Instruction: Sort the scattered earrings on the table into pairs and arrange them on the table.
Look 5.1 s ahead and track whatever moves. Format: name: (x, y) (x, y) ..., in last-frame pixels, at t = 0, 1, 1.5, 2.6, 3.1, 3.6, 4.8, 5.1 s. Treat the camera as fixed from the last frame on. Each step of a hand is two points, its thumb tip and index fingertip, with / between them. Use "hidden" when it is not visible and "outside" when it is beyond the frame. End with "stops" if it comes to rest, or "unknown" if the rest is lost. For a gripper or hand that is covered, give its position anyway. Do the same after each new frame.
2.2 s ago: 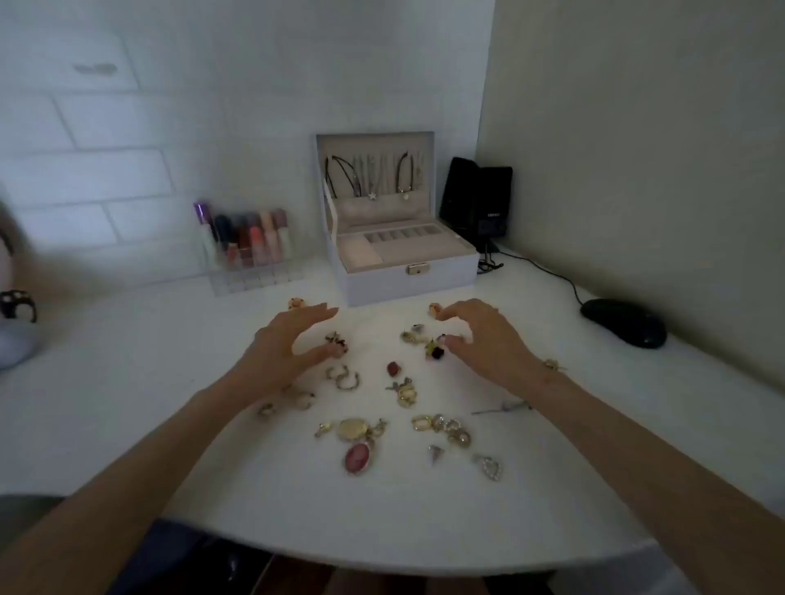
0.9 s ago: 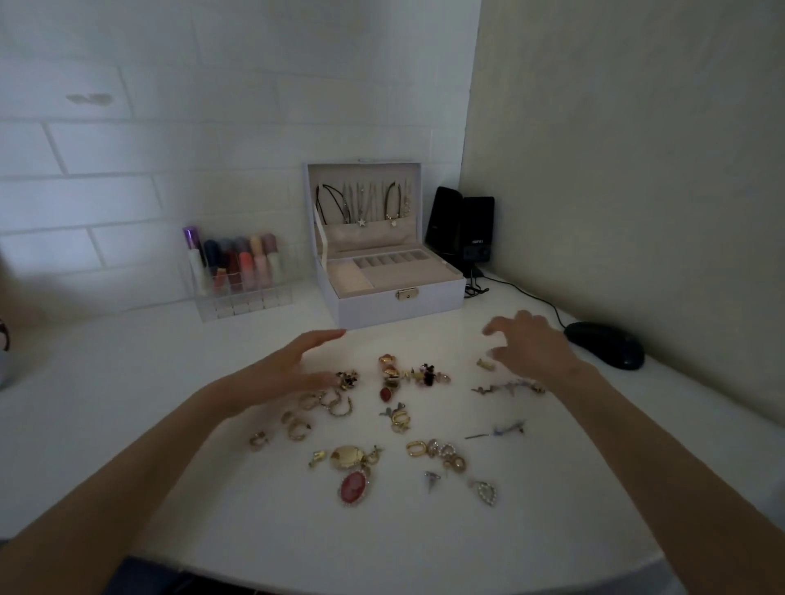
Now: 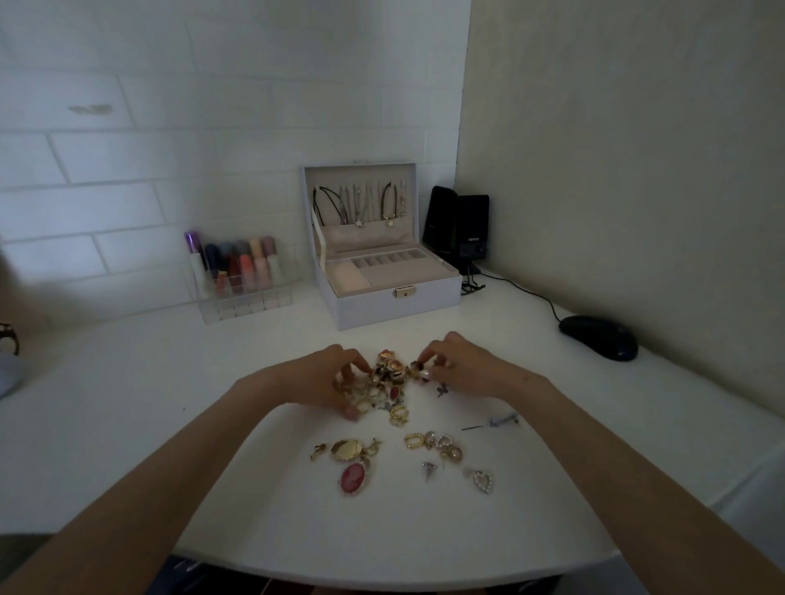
pink oval earring: (353, 477) (353, 477) (386, 467) hidden (354, 374) (355, 377) (410, 365) (409, 363)
pink oval earring: (347, 449) (344, 453) hidden (363, 478) (363, 477) (367, 422) (431, 367) (428, 362)
black and white oval earring: hidden (394, 421) (403, 435) (404, 448) stops
pearl heart earring: (481, 481) (481, 481) (434, 484) (434, 495) stops
red square gem earring: (395, 393) (385, 437) hidden (391, 463) stops
blue flower drop earring: (500, 421) (500, 421) (444, 425) hidden hidden hidden (454, 437) (454, 437)
small gold drop earring: (318, 451) (348, 453) (363, 454) (307, 469) stops
left hand: (362, 414)/(374, 367) (338, 481)/(371, 430) (398, 499)/(403, 398) (362, 396)/(364, 394) (366, 373)/(352, 368) (362, 372)/(354, 369) (418, 363)/(410, 358) (417, 367)/(413, 354)
right hand: (420, 369)/(419, 364) (520, 474)/(478, 386) (436, 483)/(419, 400) (387, 430)/(375, 418) (364, 465)/(357, 445) (357, 419)/(365, 418) (420, 359)/(418, 356) (424, 368)/(420, 354)

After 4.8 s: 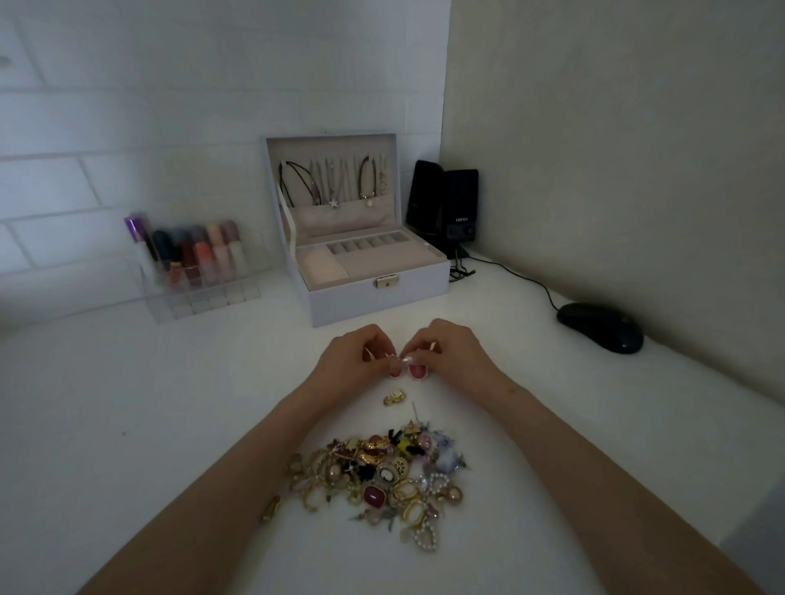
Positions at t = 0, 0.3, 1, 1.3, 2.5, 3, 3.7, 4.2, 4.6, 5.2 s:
orange and gold round earring: hidden hidden hidden hidden hidden (383, 373) (445, 365) (447, 360) stops
orange and gold round earring: hidden hidden (375, 437) (389, 409) hidden hidden (477, 367) (469, 360) stops
left hand: (404, 364)/(394, 358) (403, 370)/(398, 354) (367, 441)/(353, 426) (390, 469)/(383, 444) (377, 377)/(382, 374) (383, 381)/(390, 367) (444, 378)/(457, 355) (452, 362)/(448, 344) (454, 365)/(457, 337) (376, 408)/(396, 411)
right hand: (406, 360)/(404, 356) (411, 370)/(406, 353) (368, 442)/(358, 431) (391, 414)/(387, 407) (396, 416)/(394, 401) (412, 395)/(403, 381) (470, 357)/(473, 355) (464, 367)/(464, 351) (464, 362)/(467, 344) (428, 417)/(403, 400)

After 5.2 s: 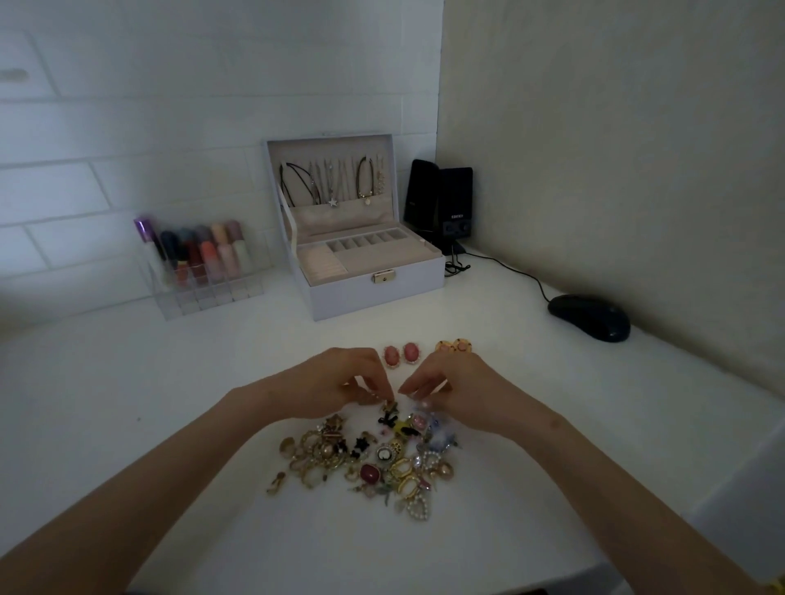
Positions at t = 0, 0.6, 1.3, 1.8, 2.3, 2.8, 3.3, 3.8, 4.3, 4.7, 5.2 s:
black and white oval earring: hidden hidden hidden hidden (388, 406) (394, 399) (454, 386) (456, 387) (489, 353) (494, 339) (493, 342)
black and white oval earring: (385, 454) (385, 454) (376, 442) (421, 399) (428, 389) (447, 384) (490, 377) (495, 381) (511, 349) (505, 341) (506, 341)
left hand: (374, 394)/(392, 397) (347, 407)/(360, 405) (352, 414)/(349, 413) (391, 463)/(393, 442) (394, 401)/(388, 402) (399, 392)/(391, 397) (459, 380)/(450, 386) (466, 389)/(452, 368) (499, 346)/(491, 330) (502, 333)/(495, 322) (469, 347)/(463, 333)
right hand: (422, 402)/(399, 386) (395, 434)/(375, 424) (369, 441)/(373, 435) (415, 399)/(426, 400) (425, 389)/(429, 387) (443, 386)/(441, 384) (489, 377)/(477, 373) (499, 393)/(486, 374) (505, 352)/(503, 343) (503, 345)/(500, 331) (499, 349)/(498, 333)

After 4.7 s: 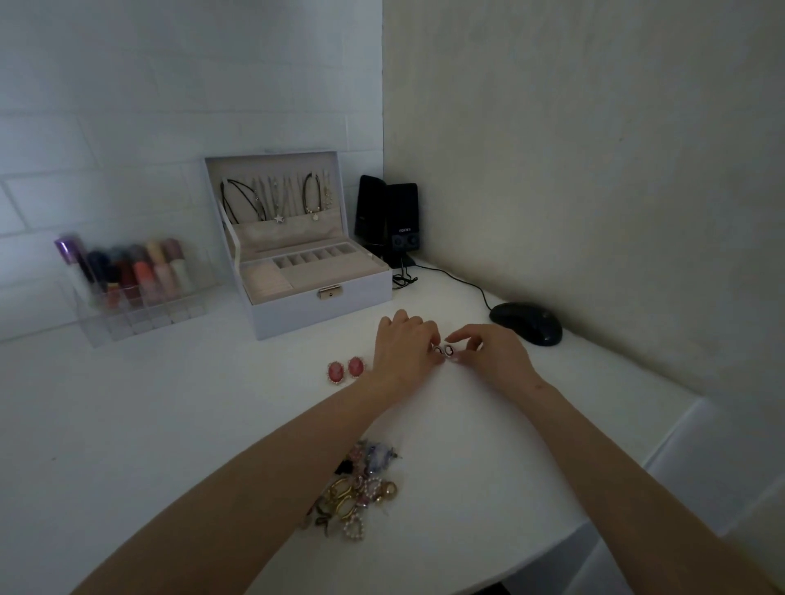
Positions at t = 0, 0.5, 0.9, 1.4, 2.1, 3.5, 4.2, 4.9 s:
small gold hoop earring: (236, 527) (236, 527) (236, 527) (236, 527) (236, 527) (229, 532) (305, 423) (343, 398)
small gold hoop earring: hidden hidden hidden hidden hidden (239, 489) (340, 406) (363, 391)
left hand: (445, 343)/(439, 333) (412, 359)/(407, 345) (333, 420)/(336, 419) (302, 436)/(315, 427) (295, 413)/(298, 415) (234, 542)/(237, 530) (308, 426)/(302, 420) (351, 399)/(343, 389)
right hand: (447, 354)/(444, 341) (441, 359)/(440, 344) (377, 432)/(360, 422) (363, 433)/(345, 434) (312, 444)/(299, 440) (256, 465)/(251, 465) (344, 394)/(345, 387) (368, 397)/(364, 377)

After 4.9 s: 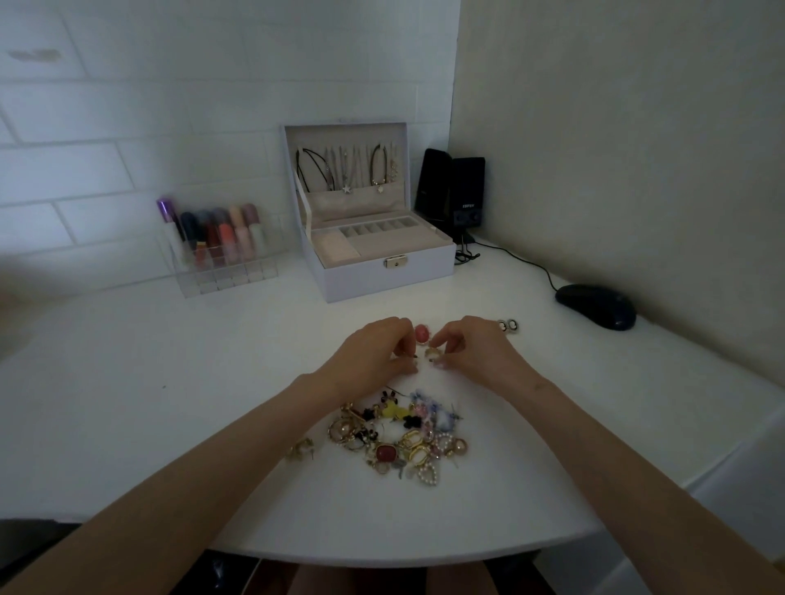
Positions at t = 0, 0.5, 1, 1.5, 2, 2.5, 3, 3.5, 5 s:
thin open hoop earring: hidden hidden hidden hidden (350, 408) (321, 368) (322, 362) (333, 370) (337, 380)
thin open hoop earring: hidden hidden hidden hidden hidden (349, 430) (349, 430) (353, 427) (348, 412)
left hand: (417, 362)/(410, 352) (402, 362)/(398, 349) (345, 453)/(354, 416) (363, 440)/(360, 411) (335, 431)/(344, 421) (316, 363)/(334, 355) (320, 362)/(333, 361) (336, 371)/(329, 372) (333, 370)/(332, 371)
right hand: (433, 363)/(429, 343) (432, 359)/(429, 336) (364, 439)/(353, 425) (388, 396)/(382, 394) (394, 394)/(388, 394) (363, 402)/(358, 399) (397, 380)/(392, 378) (361, 440)/(345, 424) (346, 414)/(349, 405)

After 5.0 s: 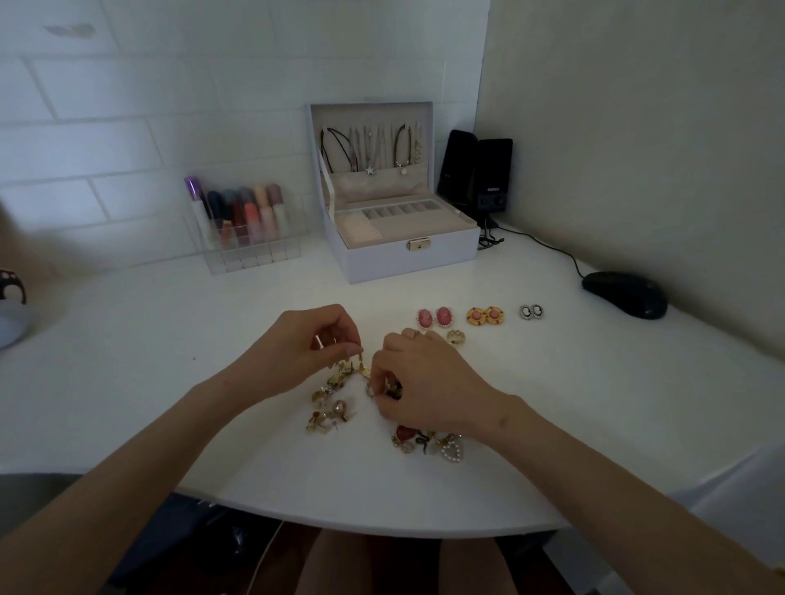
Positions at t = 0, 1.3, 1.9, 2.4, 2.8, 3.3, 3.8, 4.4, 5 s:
thin open hoop earring: (361, 357) hidden hidden hidden (491, 341) (484, 339) (484, 339) (484, 339) hidden
thin open hoop earring: (372, 389) (400, 331) (400, 343) (473, 322) (509, 340) stops
red square gem earring: (378, 378) (378, 378) (378, 378) (378, 378) (378, 378) (378, 378) (378, 381) (379, 385) (371, 396)
blue flower drop earring: (465, 399) (465, 399) (465, 399) (465, 399) (465, 399) (465, 399) (465, 399) (454, 396) (444, 393)
left hand: (358, 347)/(357, 348) (388, 357)/(384, 351) (370, 348)/(368, 351) (420, 343)/(430, 334) (488, 332)/(485, 329) (484, 319)/(486, 313) (425, 369)/(426, 359) (408, 372)/(397, 379) (368, 358)/(366, 370)
right hand: (370, 390)/(372, 382) (401, 342)/(400, 342) (407, 351)/(410, 356) (475, 325)/(473, 321) (517, 338)/(507, 332) (514, 329)/(515, 326) (463, 385)/(462, 378) (454, 388)/(432, 379) (452, 368)/(418, 364)

